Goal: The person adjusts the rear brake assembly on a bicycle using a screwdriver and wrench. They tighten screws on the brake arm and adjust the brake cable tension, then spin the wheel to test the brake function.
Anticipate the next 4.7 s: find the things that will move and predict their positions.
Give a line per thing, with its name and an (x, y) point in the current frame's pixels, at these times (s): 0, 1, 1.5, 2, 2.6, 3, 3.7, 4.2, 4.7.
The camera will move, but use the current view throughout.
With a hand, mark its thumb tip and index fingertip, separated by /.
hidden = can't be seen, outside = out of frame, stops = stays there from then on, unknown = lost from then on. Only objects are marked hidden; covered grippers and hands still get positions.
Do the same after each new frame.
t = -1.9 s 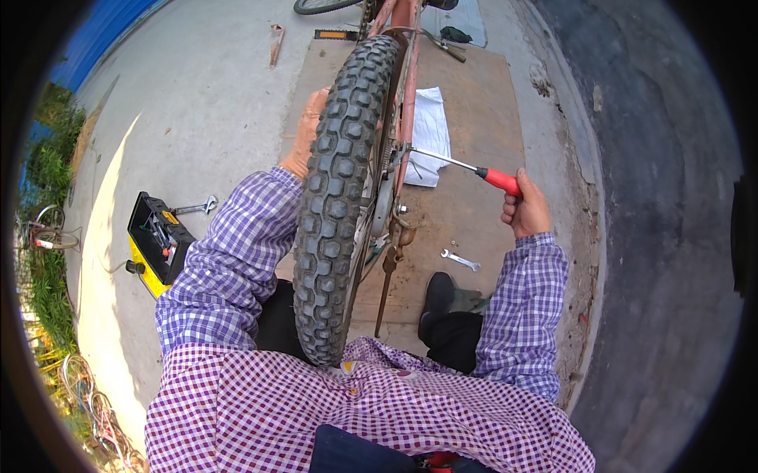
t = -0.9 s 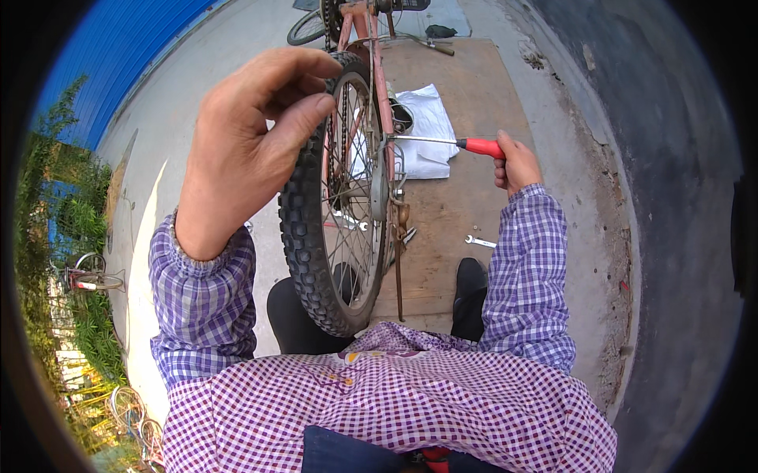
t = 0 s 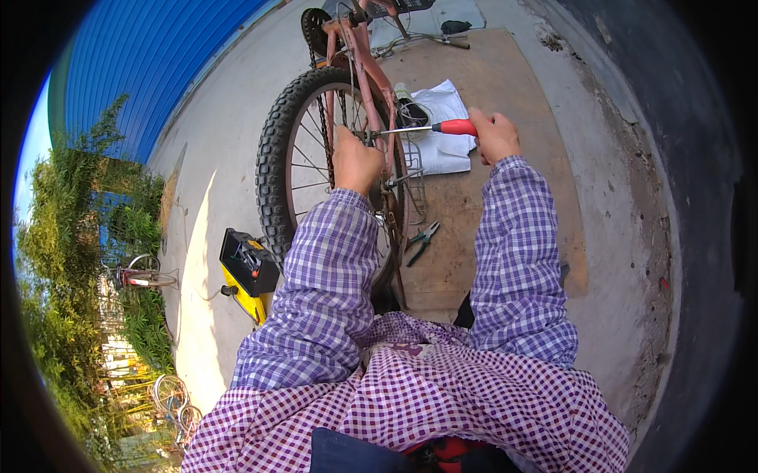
red-handled screwdriver: (432, 128) (445, 127) (446, 119) (446, 111) (438, 117) (432, 114) (421, 118) stops
left hand: (368, 144)/(350, 138) (379, 138)/(373, 126) (379, 135)/(375, 121) (373, 133)/(369, 120) (361, 137)/(361, 119) (361, 138)/(359, 121) (349, 138)/(348, 120) stops
right hand: (471, 113)/(479, 131) (485, 108)/(485, 124) (489, 105)/(487, 121) (484, 98)/(483, 104) (476, 109)/(481, 112) (477, 97)/(475, 107) (462, 107)/(466, 111) (467, 104)/(470, 111) (464, 110)/(466, 117)

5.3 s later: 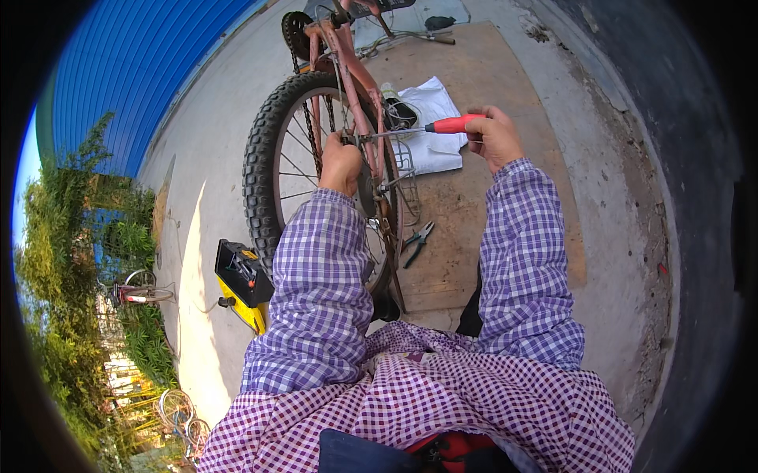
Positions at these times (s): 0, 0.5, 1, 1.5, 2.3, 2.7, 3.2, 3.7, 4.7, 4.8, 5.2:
left hand: (350, 152)/(347, 132) (361, 153)/(354, 133) (352, 147)/(346, 127) (358, 147)/(352, 128) (353, 149)/(350, 131) (357, 146)/(355, 128) (356, 149)/(351, 131) (349, 151)/(347, 134) (353, 147)/(339, 131) (352, 148)/(339, 131) (347, 154)/(333, 140)
right hand: (469, 112)/(467, 116) (469, 114)/(470, 115) (471, 118)/(472, 115) (472, 120)/(473, 117) (469, 120)/(472, 121) (472, 115)/(476, 115) (469, 117)/(471, 117) (466, 116)/(467, 116) (465, 114)/(470, 120) (464, 114)/(470, 121) (451, 132)/(458, 136)

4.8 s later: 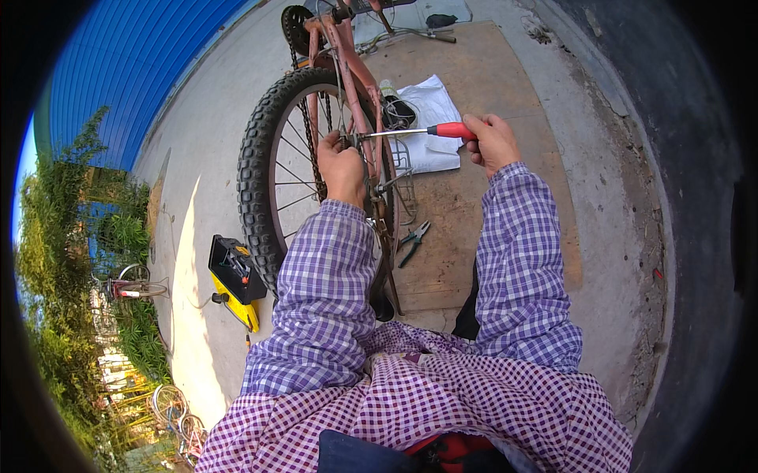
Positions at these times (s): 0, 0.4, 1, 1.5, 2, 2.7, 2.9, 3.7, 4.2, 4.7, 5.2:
red-handled screwdriver: (426, 130) (419, 144) (383, 139) (348, 93) (363, 112) (384, 119) (390, 118) (404, 130) (472, 167) (477, 178) (473, 178)
left hand: (352, 150)/(338, 134) (346, 157)/(332, 142) (295, 155)/(280, 138) (297, 114)/(285, 105) (316, 140)/(301, 126) (345, 145)/(329, 128) (352, 147)/(335, 129) (339, 149)/(321, 134) (413, 254)/(420, 243) (416, 239)/(420, 232) (415, 244)/(420, 237)
right hand: (465, 119)/(470, 125) (452, 137)/(458, 140) (362, 164)/(371, 164) (325, 105)/(319, 107) (344, 120)/(332, 122) (363, 123)/(351, 126) (368, 122)/(358, 126) (390, 125)/(365, 132) (459, 167)/(459, 175) (465, 179)/(464, 186) (463, 179)/(461, 185)

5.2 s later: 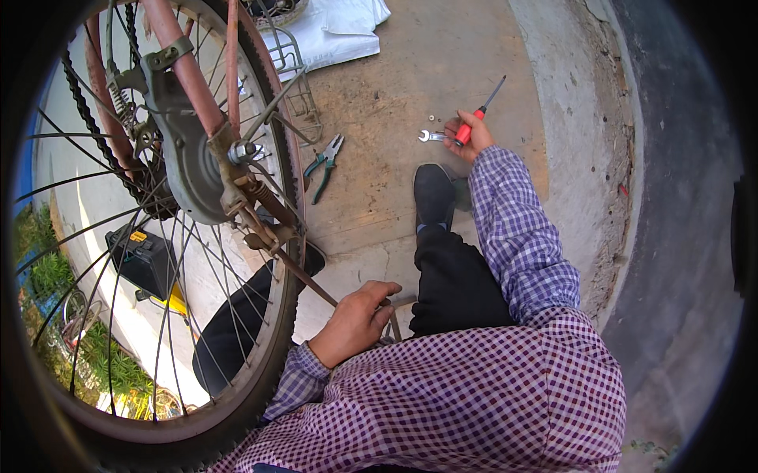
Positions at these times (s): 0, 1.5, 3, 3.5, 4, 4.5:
red-handled screwdriver: (481, 111) (536, 209) stops
small metal bolt: (92, 72) (92, 72) (92, 72) (73, 120) (75, 127) (66, 137)
left hand: (390, 311)/(398, 288) (400, 311)/(407, 289) outside unknown
right hand: (459, 110)/(452, 120) (436, 148)/(440, 141) unknown

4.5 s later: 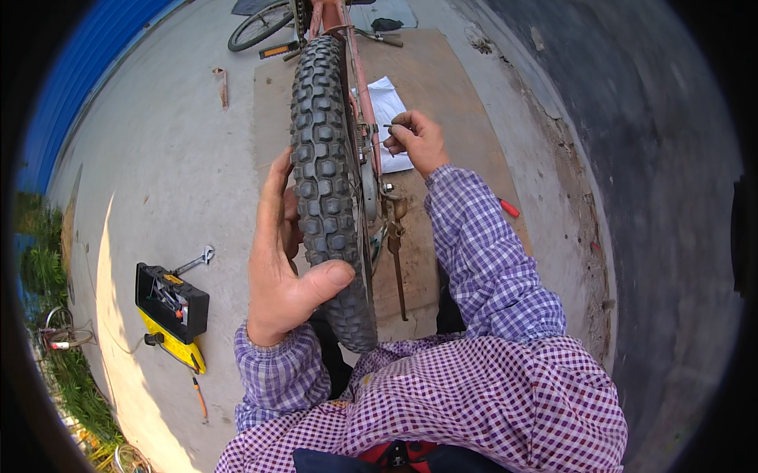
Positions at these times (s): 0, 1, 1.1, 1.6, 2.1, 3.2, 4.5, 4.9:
small metal bolt: (388, 127) (493, 194) (490, 193) (490, 193) hidden hidden hidden hidden
brake cable with spring and bracket: (361, 135) (361, 135) (361, 135) (361, 135) (361, 135) (373, 145) (385, 135) (440, 135)
left hand: (355, 268)/(287, 159) (445, 167)/(425, 135) (438, 171)/(419, 139) (370, 175)/(375, 165) (322, 216)/(361, 220) (319, 189)/(356, 187) (341, 198)/(370, 192) (344, 200)/(360, 200)
right hand: (394, 127)/(392, 125) (495, 195)/(495, 195) (495, 195)/(495, 195) (481, 172)/(480, 173) (427, 205)/(424, 210) (384, 174)/(393, 155) (405, 147)/(406, 151) (454, 138)/(456, 145)

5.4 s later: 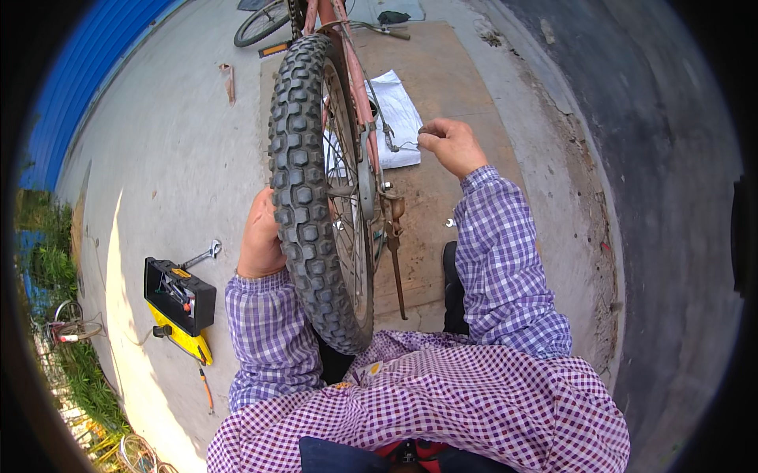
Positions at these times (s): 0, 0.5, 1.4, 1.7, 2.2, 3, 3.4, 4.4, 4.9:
brake cable with spring and bracket: (390, 135) (368, 141) (368, 141) (368, 141) (368, 141) (368, 141) (368, 141) hidden hidden
left hand: (285, 192)/(307, 211) (266, 168)/(269, 185) (369, 442)/(354, 455) (375, 420)/(368, 410) (365, 405)/(362, 393) (350, 427)/(361, 431) (363, 432)/(371, 436) (328, 420)/(338, 425) (393, 425)/(362, 400)
right hand: (421, 138)/(424, 135) (451, 127)/(455, 126) (555, 374)/(555, 359) (565, 370)/(565, 356) (557, 369)/(554, 355) (543, 371)/(543, 360) (542, 374)/(542, 362) (525, 380)/(517, 374) (488, 387)/(484, 384)

